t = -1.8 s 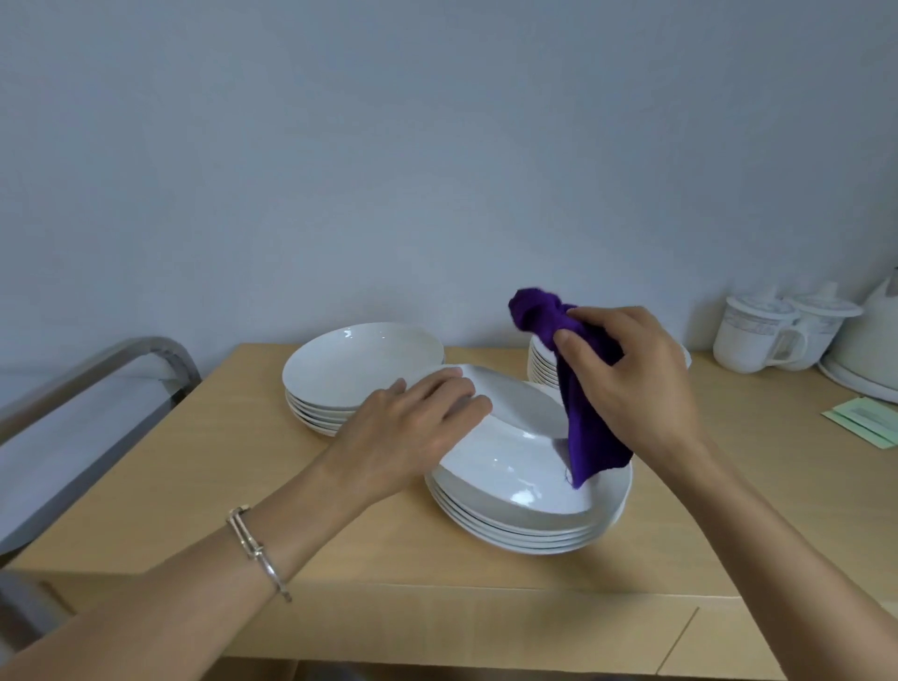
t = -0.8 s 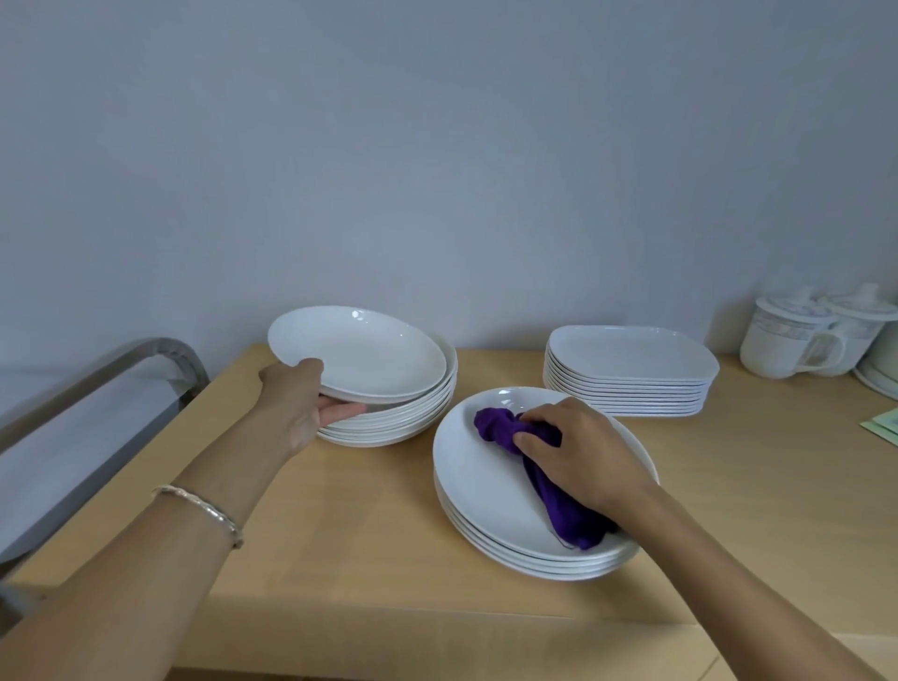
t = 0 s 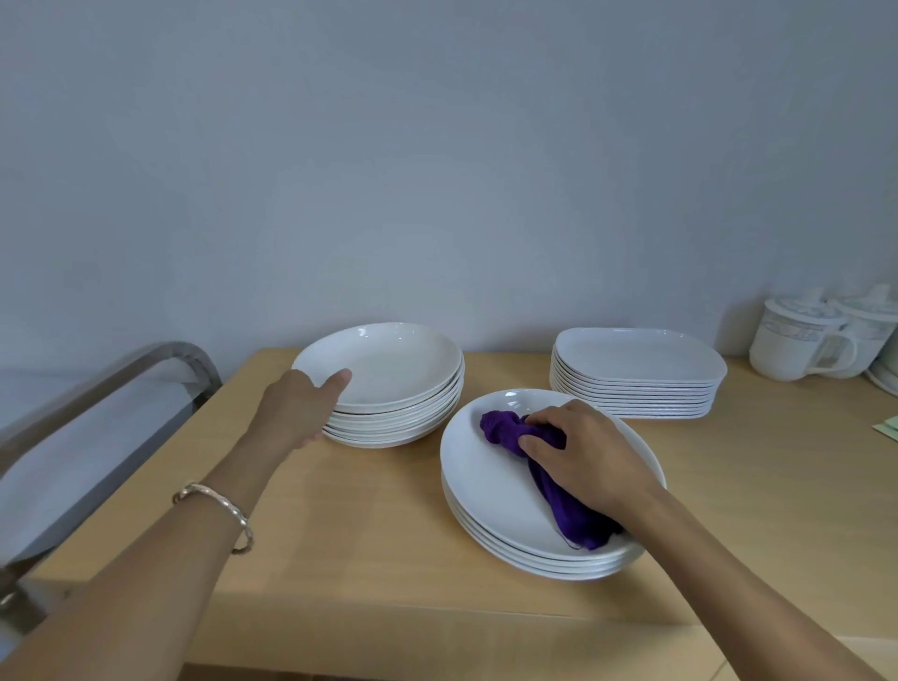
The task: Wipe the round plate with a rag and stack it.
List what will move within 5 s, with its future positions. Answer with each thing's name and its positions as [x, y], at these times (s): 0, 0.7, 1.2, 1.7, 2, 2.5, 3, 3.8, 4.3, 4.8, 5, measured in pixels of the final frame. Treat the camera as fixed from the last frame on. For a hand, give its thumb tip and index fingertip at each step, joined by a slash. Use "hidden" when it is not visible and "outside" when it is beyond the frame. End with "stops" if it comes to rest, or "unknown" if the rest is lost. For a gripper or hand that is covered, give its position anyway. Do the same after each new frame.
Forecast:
purple rag: [553, 477] [548, 480] [489, 484] [574, 454] [515, 496] [576, 454] [504, 481] [509, 504] [580, 478] [507, 459] [567, 458]
left hand: [340, 366]/[321, 411] [433, 403]/[370, 344] [527, 553]/[444, 424] [534, 542]/[448, 426] [535, 554]/[463, 422] [534, 542]/[475, 435] [532, 549]/[487, 421] [542, 554]/[501, 429] [532, 554]/[483, 425] [529, 558]/[466, 419] [529, 554]/[474, 421]
right hand: [523, 433]/[517, 421] [514, 445]/[517, 406] [469, 482]/[456, 440] [569, 450]/[549, 428] [478, 498]/[465, 429] [546, 434]/[545, 390] [457, 460]/[453, 403] [466, 478]/[457, 423] [550, 457]/[545, 411] [479, 430]/[480, 388] [538, 426]/[542, 385]

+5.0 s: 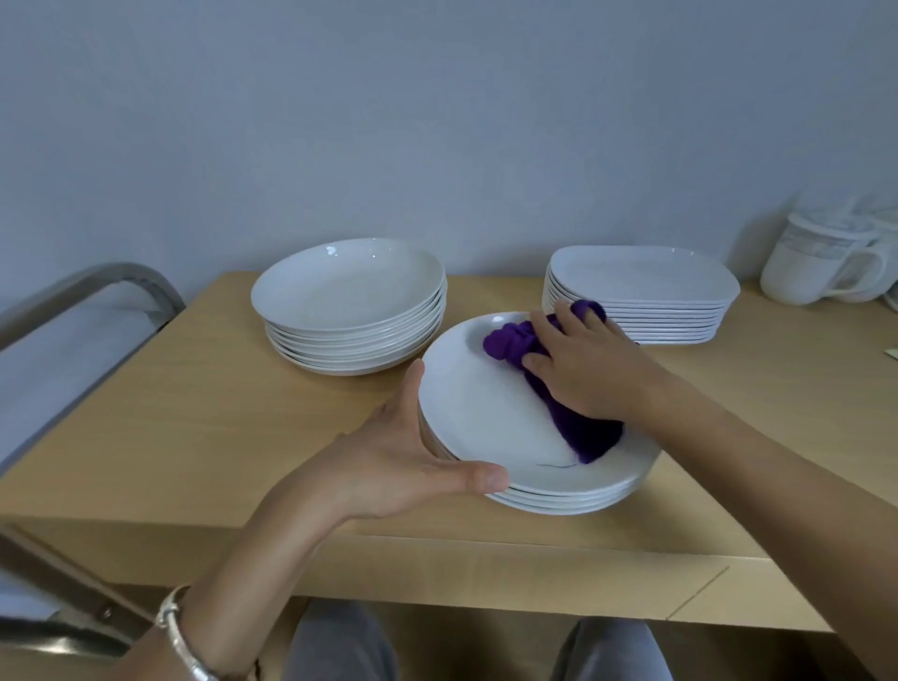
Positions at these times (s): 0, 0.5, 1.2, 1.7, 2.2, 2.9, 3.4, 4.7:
purple rag: [557, 385] [477, 423] [547, 431] [591, 380] [737, 198] [537, 366] [509, 387] [523, 312]
white round plate: [540, 403] [540, 403] [540, 403] [536, 404] [569, 340] [514, 389] [519, 399] [525, 389]
left hand: [509, 485]/[454, 343] [515, 489]/[476, 347] [515, 474]/[470, 373] [532, 464]/[508, 491] [548, 323]/[521, 352] [411, 319]/[445, 313] [505, 459]/[464, 335] [507, 471]/[469, 315]
right hand: [526, 351]/[533, 307] [434, 398]/[431, 335] [519, 417]/[519, 358] [564, 327]/[556, 290] [740, 131]/[767, 51] [518, 315]/[505, 280] [463, 355]/[455, 302] [482, 262]/[477, 274]

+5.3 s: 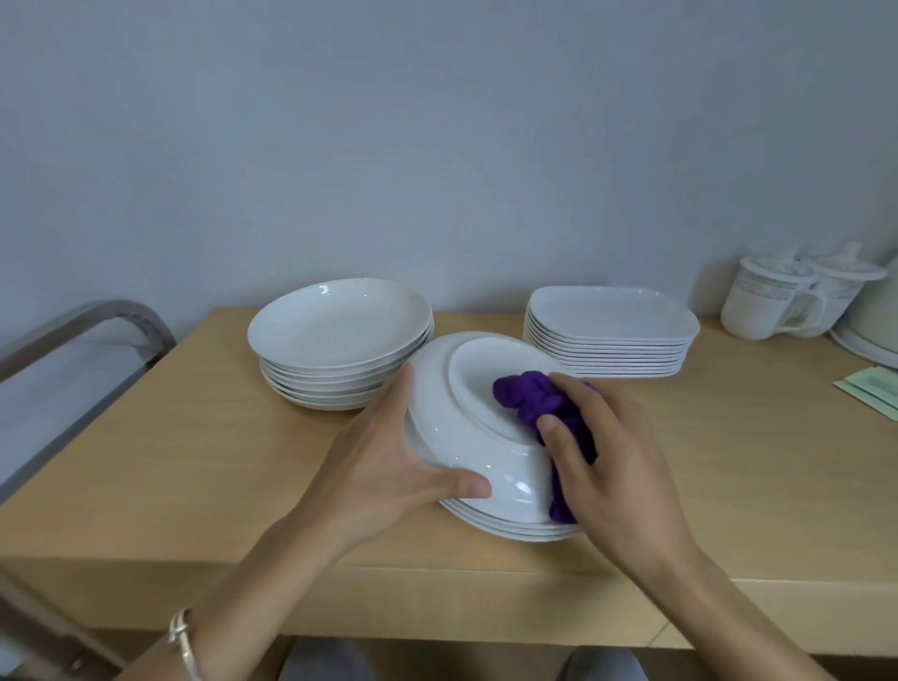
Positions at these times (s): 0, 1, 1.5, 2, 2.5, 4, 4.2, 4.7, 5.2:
purple rag: [551, 428] [490, 361] [520, 434] [523, 370] [580, 415] [511, 418] [523, 415] [585, 421] [532, 445]
white round plate: [502, 427] [505, 430] [499, 427] [506, 426] [502, 427] [501, 429] [502, 426] [430, 289] [346, 298]
left hand: [494, 495]/[454, 366] [487, 525]/[452, 346] [480, 520]/[429, 350] [482, 520]/[431, 352] [488, 522]/[424, 348] [419, 387]/[442, 393] [416, 386]/[443, 390] [358, 254]/[380, 244] [348, 350]/[352, 332]
right hand: [548, 415]/[547, 375] [472, 315]/[476, 315] [486, 407]/[478, 375] [502, 321]/[502, 313] [579, 366]/[564, 353] [490, 403]/[480, 370] [503, 396]/[499, 364] [564, 372]/[561, 349] [502, 409]/[499, 403]

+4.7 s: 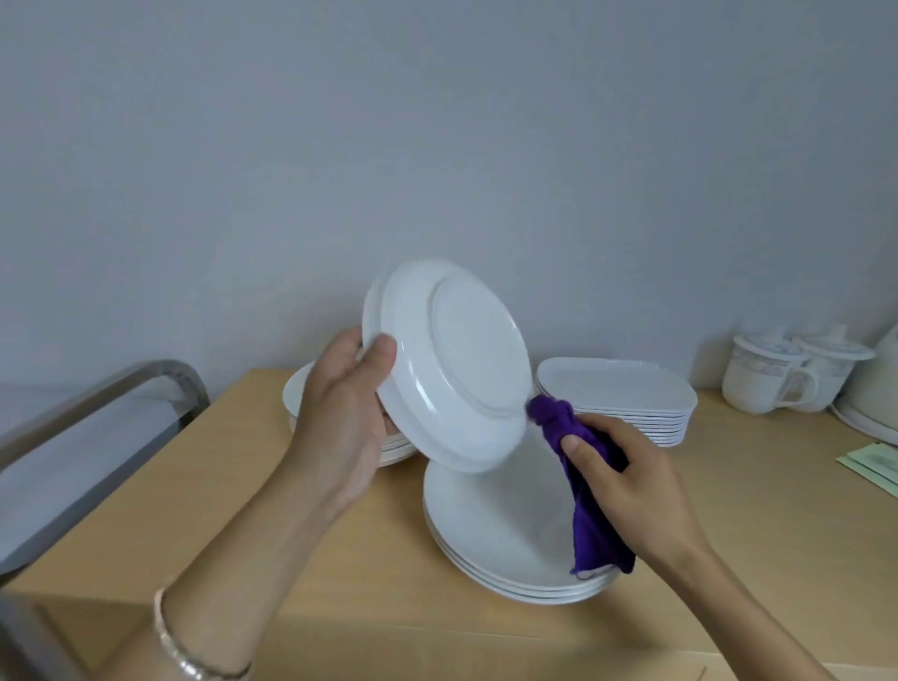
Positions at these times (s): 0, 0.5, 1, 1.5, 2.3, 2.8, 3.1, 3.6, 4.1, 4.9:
purple rag: [584, 484] [538, 508] [536, 508] [528, 509] [541, 456] [484, 509] [523, 473] [479, 513] [562, 511] [531, 482]
white round plate: [448, 364] [373, 365] [366, 381] stops
left hand: [390, 335]/[409, 328] [371, 412]/[376, 396] [387, 399]/[406, 384] [485, 521]/[450, 423] unknown
right hand: [564, 438]/[561, 417] [509, 471]/[507, 466] [508, 473]/[505, 460] [501, 497]/[502, 449] [527, 457]/[524, 410] [445, 488]/[436, 439] [500, 447]/[500, 413] [448, 499]/[442, 450] [539, 495]/[538, 447] [505, 462]/[503, 418]

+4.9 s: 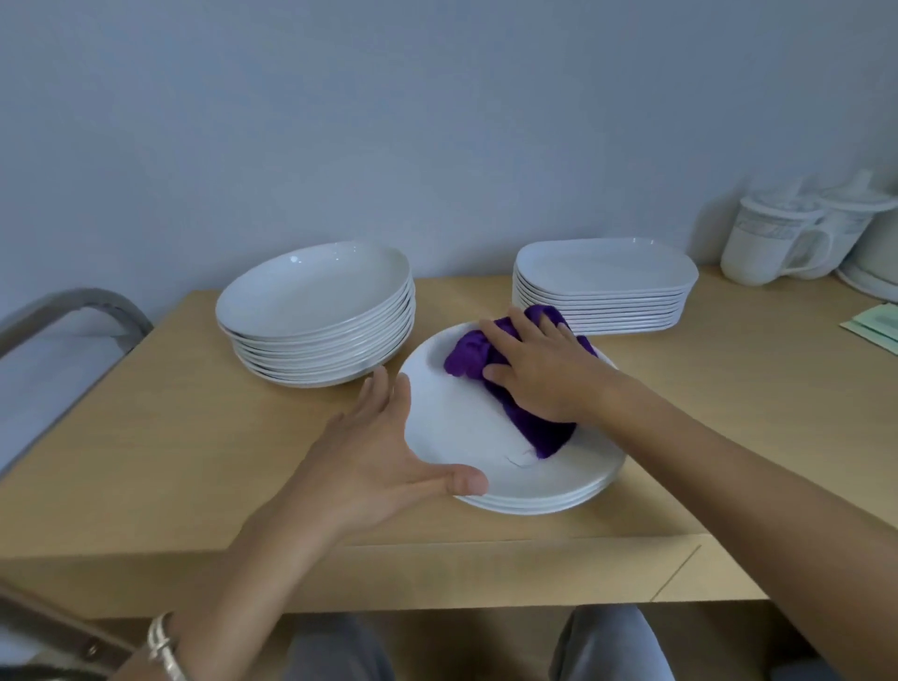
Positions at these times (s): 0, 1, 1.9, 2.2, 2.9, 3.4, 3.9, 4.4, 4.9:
purple rag: [514, 382] [573, 356] [559, 327] [517, 367] [490, 383] [487, 413] [486, 417] [480, 322] [572, 369]
white round plate: [511, 410] [513, 409] [495, 374] [495, 398] [492, 414] [493, 410] [493, 412] [496, 401] [492, 402]
left hand: [497, 483]/[424, 372] [551, 489]/[528, 489] [376, 330]/[432, 314] [392, 355]/[443, 346] [491, 483]/[437, 346] [487, 484]/[436, 350] [488, 482]/[445, 367] [498, 487]/[443, 341] [507, 482]/[444, 349]
right hand: [484, 364]/[479, 316] [551, 312]/[545, 308] [539, 273]/[534, 231] [493, 320]/[484, 300] [447, 336]/[450, 309] [426, 359]/[428, 332] [421, 373]/[420, 348] [429, 292]/[457, 301] [558, 332]/[548, 321]

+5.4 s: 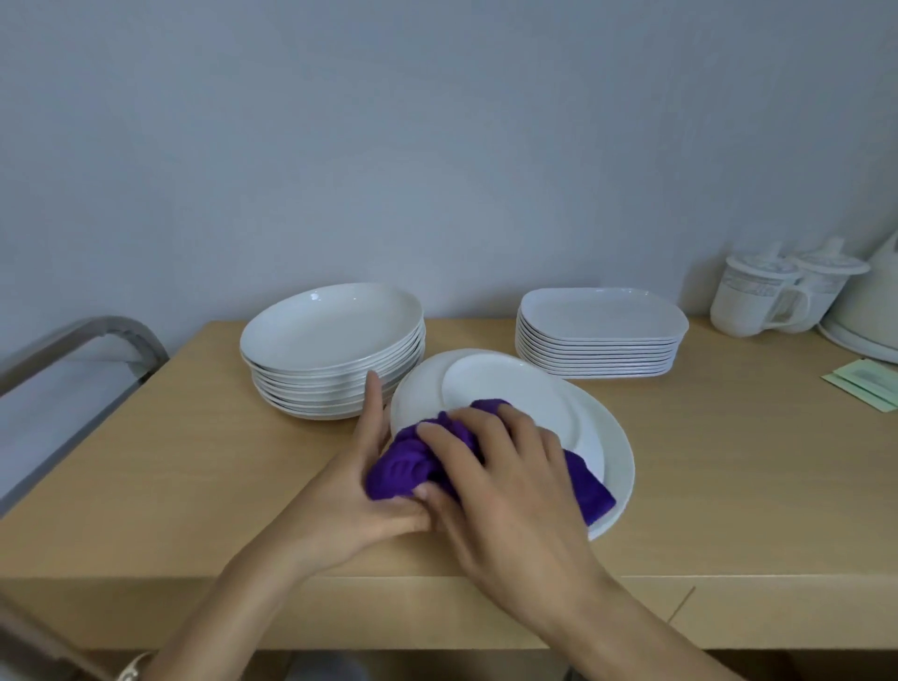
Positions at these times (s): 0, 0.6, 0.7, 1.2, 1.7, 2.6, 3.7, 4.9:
purple rag: [470, 456] [454, 390] [478, 382] [497, 447] [527, 430] [555, 423] [526, 461] [525, 461]
white round plate: [497, 438] [496, 447] [497, 448] [498, 450] [496, 445] [503, 438] [333, 265] [326, 320]
left hand: [443, 527]/[373, 364] [477, 519]/[419, 371] unknown
right hand: [424, 475]/[430, 427] [414, 343]/[425, 329] [446, 337]/[458, 325] [438, 402]/[444, 379] [499, 397]/[504, 378] [528, 374]/[532, 356] [487, 423]/[501, 408] [484, 426]/[497, 404]

